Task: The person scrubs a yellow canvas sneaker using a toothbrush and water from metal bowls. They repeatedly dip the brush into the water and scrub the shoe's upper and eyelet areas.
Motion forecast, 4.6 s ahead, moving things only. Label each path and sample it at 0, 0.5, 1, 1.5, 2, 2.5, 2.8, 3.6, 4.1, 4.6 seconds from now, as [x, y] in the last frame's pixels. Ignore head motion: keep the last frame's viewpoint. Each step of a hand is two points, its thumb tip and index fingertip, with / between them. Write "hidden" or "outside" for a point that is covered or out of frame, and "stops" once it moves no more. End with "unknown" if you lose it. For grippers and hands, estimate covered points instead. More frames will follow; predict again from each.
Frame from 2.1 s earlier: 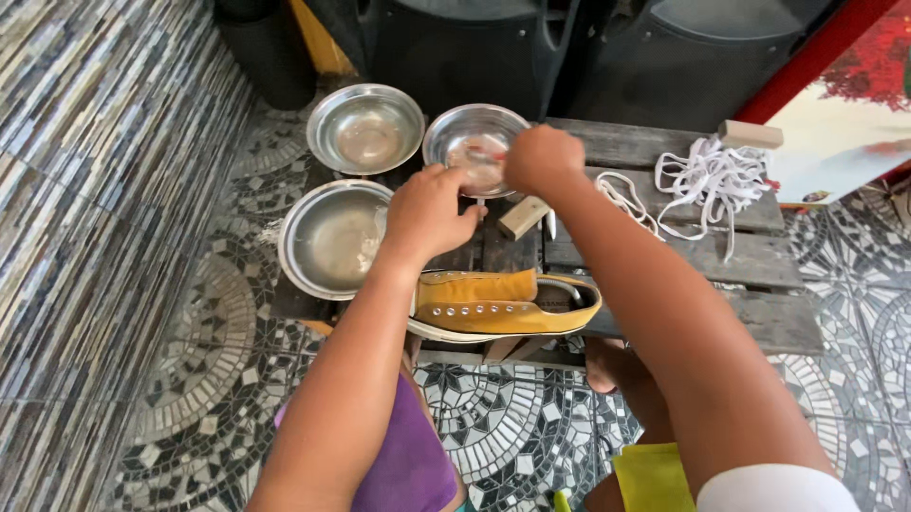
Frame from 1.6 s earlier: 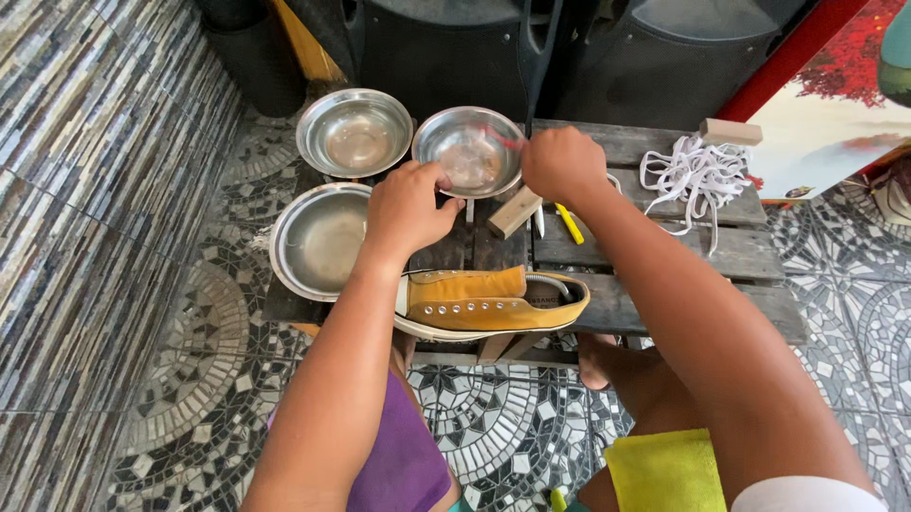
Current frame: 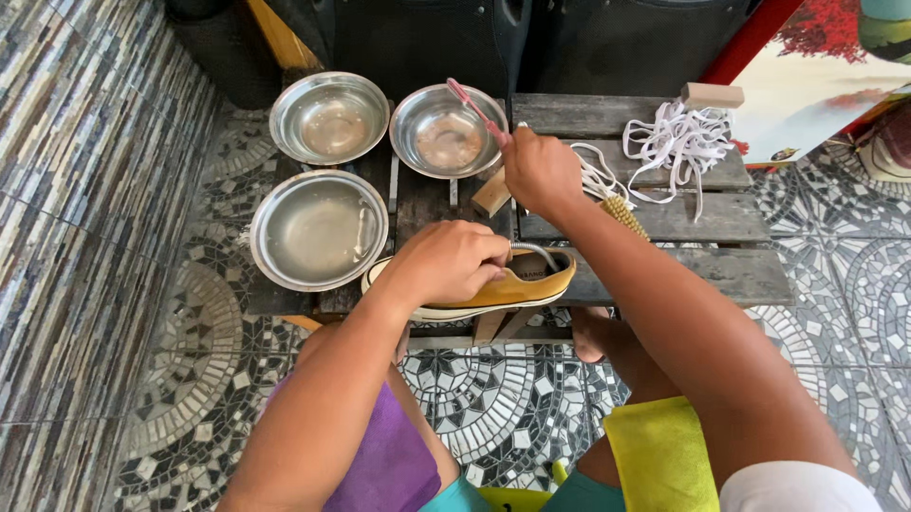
yellow canvas sneaker: [473, 289] [476, 279] stops
red toothbrush: [494, 131] [500, 140] [503, 121] [516, 92] [524, 125] [557, 206] [552, 207] [527, 222] [545, 203] [536, 211]
left hand: [503, 274]/[495, 277] [500, 232]/[497, 237] [497, 222]/[496, 228] [495, 221]/[495, 228] [490, 220]/[492, 226] [473, 231]/[494, 226] [470, 235]/[498, 225] stops
right hand: [502, 140]/[520, 157] [511, 146]/[525, 161] [510, 130]/[525, 155] [529, 111]/[531, 146] [558, 144]/[544, 144] [577, 197]/[579, 185] [564, 197]/[576, 189] [535, 214]/[552, 207] [552, 197]/[573, 189] [544, 206]/[558, 198]

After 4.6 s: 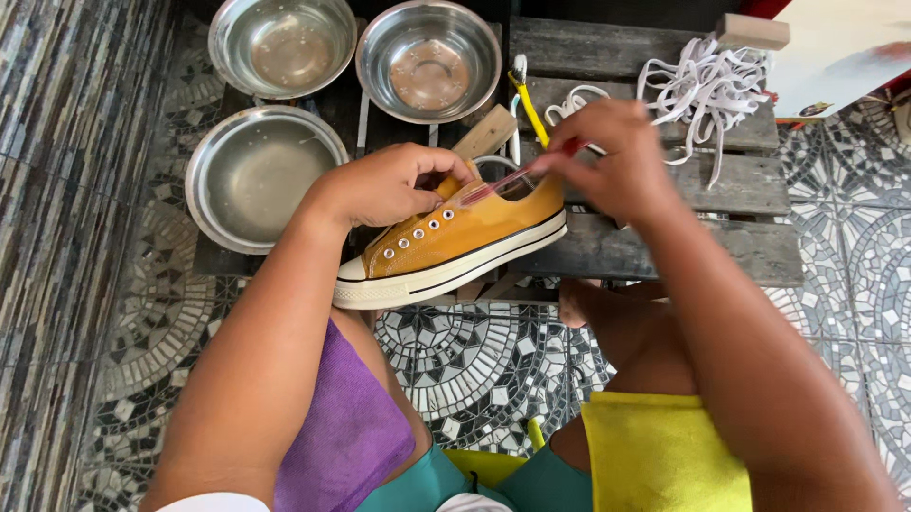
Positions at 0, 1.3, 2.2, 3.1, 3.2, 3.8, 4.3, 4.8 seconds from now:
red toothbrush: [522, 172] [530, 168] [499, 187] [532, 166] [508, 192] [527, 188] [520, 193] [544, 175]
left hand: [438, 200]/[475, 188] [440, 201]/[476, 192] [451, 214]/[482, 196] [444, 207]/[478, 190] [447, 212]/[485, 196] [443, 211]/[483, 195] [437, 212]/[468, 209] [431, 207]/[473, 207]
right hand: [532, 167]/[549, 158] [541, 161]/[565, 147] [508, 171]/[535, 164] [541, 159]/[569, 143] [515, 184]/[538, 166] [534, 184]/[555, 164] [527, 190]/[548, 169] [553, 167]/[575, 150]

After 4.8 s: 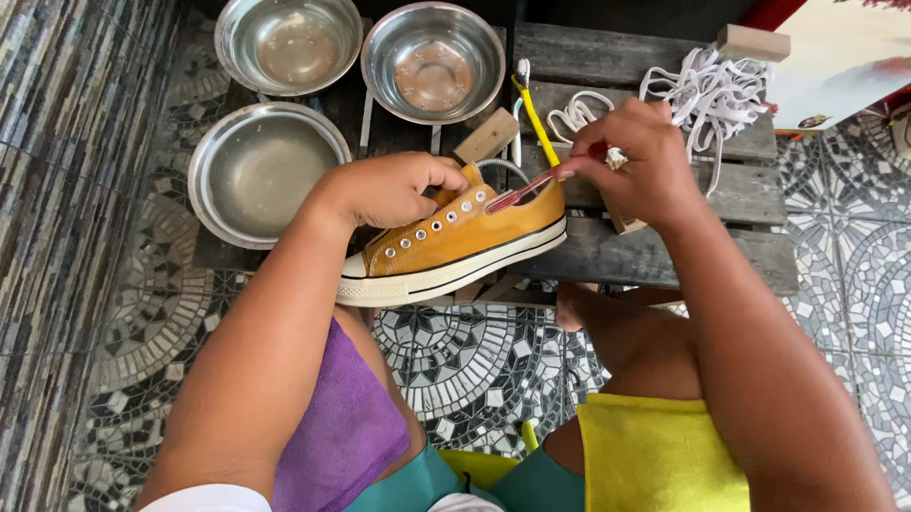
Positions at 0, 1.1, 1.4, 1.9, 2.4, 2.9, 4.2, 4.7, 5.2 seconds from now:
red toothbrush: [545, 178] [519, 193] [523, 192] [555, 180] [551, 182] [523, 191] [550, 181] [508, 197] [551, 182]
left hand: [432, 207]/[474, 208] [440, 210]/[488, 206] [443, 211]/[491, 206] [442, 213]/[483, 208] [462, 224]/[497, 187] [463, 223]/[497, 196] [457, 223]/[483, 196] [462, 235]/[485, 197] [468, 234]/[480, 199]
right hand: [554, 171]/[576, 154] [532, 187]/[551, 173] [529, 187]/[548, 170] [570, 171]/[587, 162] [558, 175]/[579, 162] [537, 184]/[561, 175] [567, 173]/[592, 159] [512, 187]/[544, 178] [566, 168]/[600, 163]

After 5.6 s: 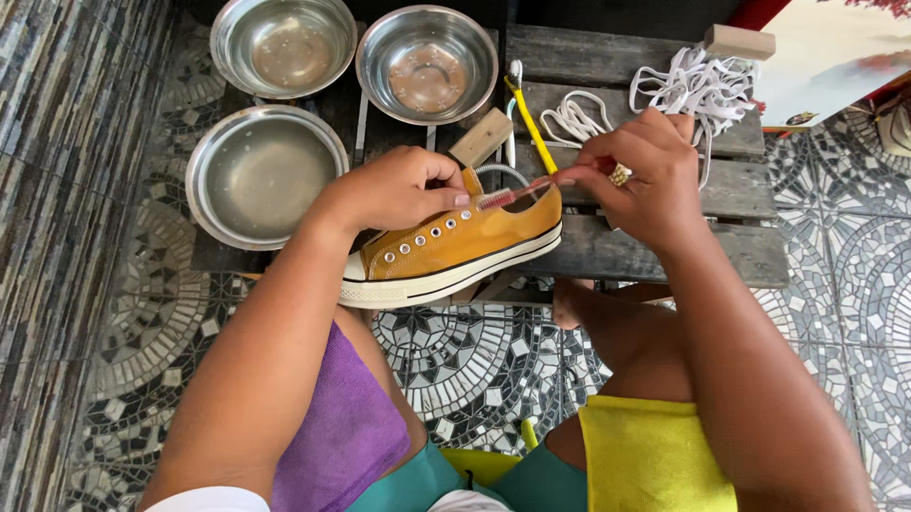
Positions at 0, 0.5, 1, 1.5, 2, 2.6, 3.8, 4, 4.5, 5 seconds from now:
red toothbrush: [544, 182] [503, 202] [536, 177] [512, 193] [533, 178] [534, 184] [539, 176] [505, 199] [518, 182] [492, 201]
left hand: [461, 199]/[462, 207] [461, 198]/[464, 206] [464, 190]/[452, 202] [464, 196]/[467, 201] [465, 195]/[467, 203] [466, 194]/[470, 202] [474, 192]/[460, 205] [476, 190]/[462, 207] [469, 158]/[464, 203] [480, 173]/[471, 215]
right hand: [555, 170]/[585, 163] [506, 195]/[536, 183] [549, 173]/[570, 157] [517, 188]/[538, 172] [540, 174]/[560, 161] [542, 174]/[566, 157] [551, 167]/[578, 152] [513, 193]/[535, 181] [527, 173]/[556, 159] [491, 200]/[520, 185]

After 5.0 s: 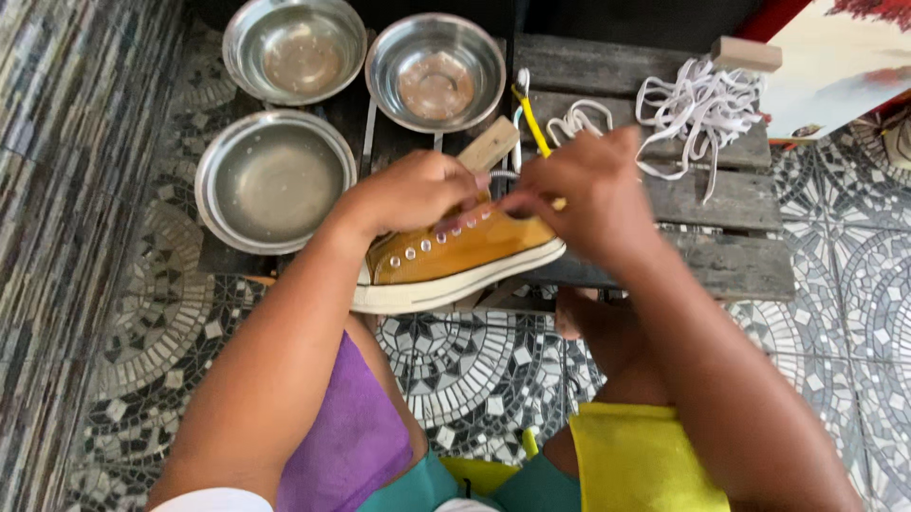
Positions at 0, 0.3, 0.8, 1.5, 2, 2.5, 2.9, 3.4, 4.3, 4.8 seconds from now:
red toothbrush: [498, 208] [523, 196] [493, 216] [537, 191] [558, 178] [527, 194] [514, 206] [522, 189] [513, 211] [553, 188]
left hand: [487, 180]/[477, 222] [487, 197]/[472, 217] [485, 197]/[470, 214] [486, 196]/[479, 209] [482, 205]/[486, 209] [473, 214]/[486, 216] [473, 211]/[481, 218] [478, 208]/[482, 215] [480, 203]/[474, 214] [481, 192]/[477, 204]
right hand: [498, 207]/[527, 193] [528, 192]/[557, 175] [497, 210]/[524, 199] [543, 190]/[565, 171] [563, 170]/[588, 159] [537, 185]/[557, 175] [522, 200]/[542, 186] [538, 182]/[560, 170] [522, 207]/[546, 193] [562, 179]/[581, 166]

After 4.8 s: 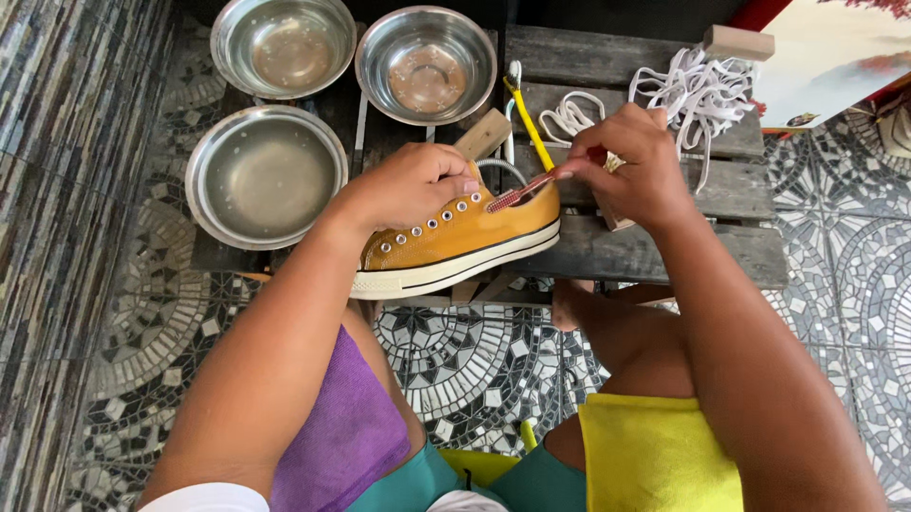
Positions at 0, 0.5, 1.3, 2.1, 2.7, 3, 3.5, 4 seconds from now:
red toothbrush: [545, 179] [522, 198] [547, 186] [605, 141] [516, 132] [346, 147] [328, 154] [336, 143]
left hand: [473, 184]/[469, 197] [473, 189]/[477, 198] [473, 188]/[472, 201] [507, 226]/[505, 216] [286, 104]/[288, 86] [163, 103]/[147, 96] [210, 110]/[177, 98] [179, 87]/[136, 78]
right hand: [553, 170]/[573, 157] [530, 193]/[546, 177] [533, 192]/[553, 174] [615, 136]/[630, 130] [547, 132]/[549, 133] [359, 144]/[389, 128] [334, 150]/[353, 145] [357, 133]/[391, 142]

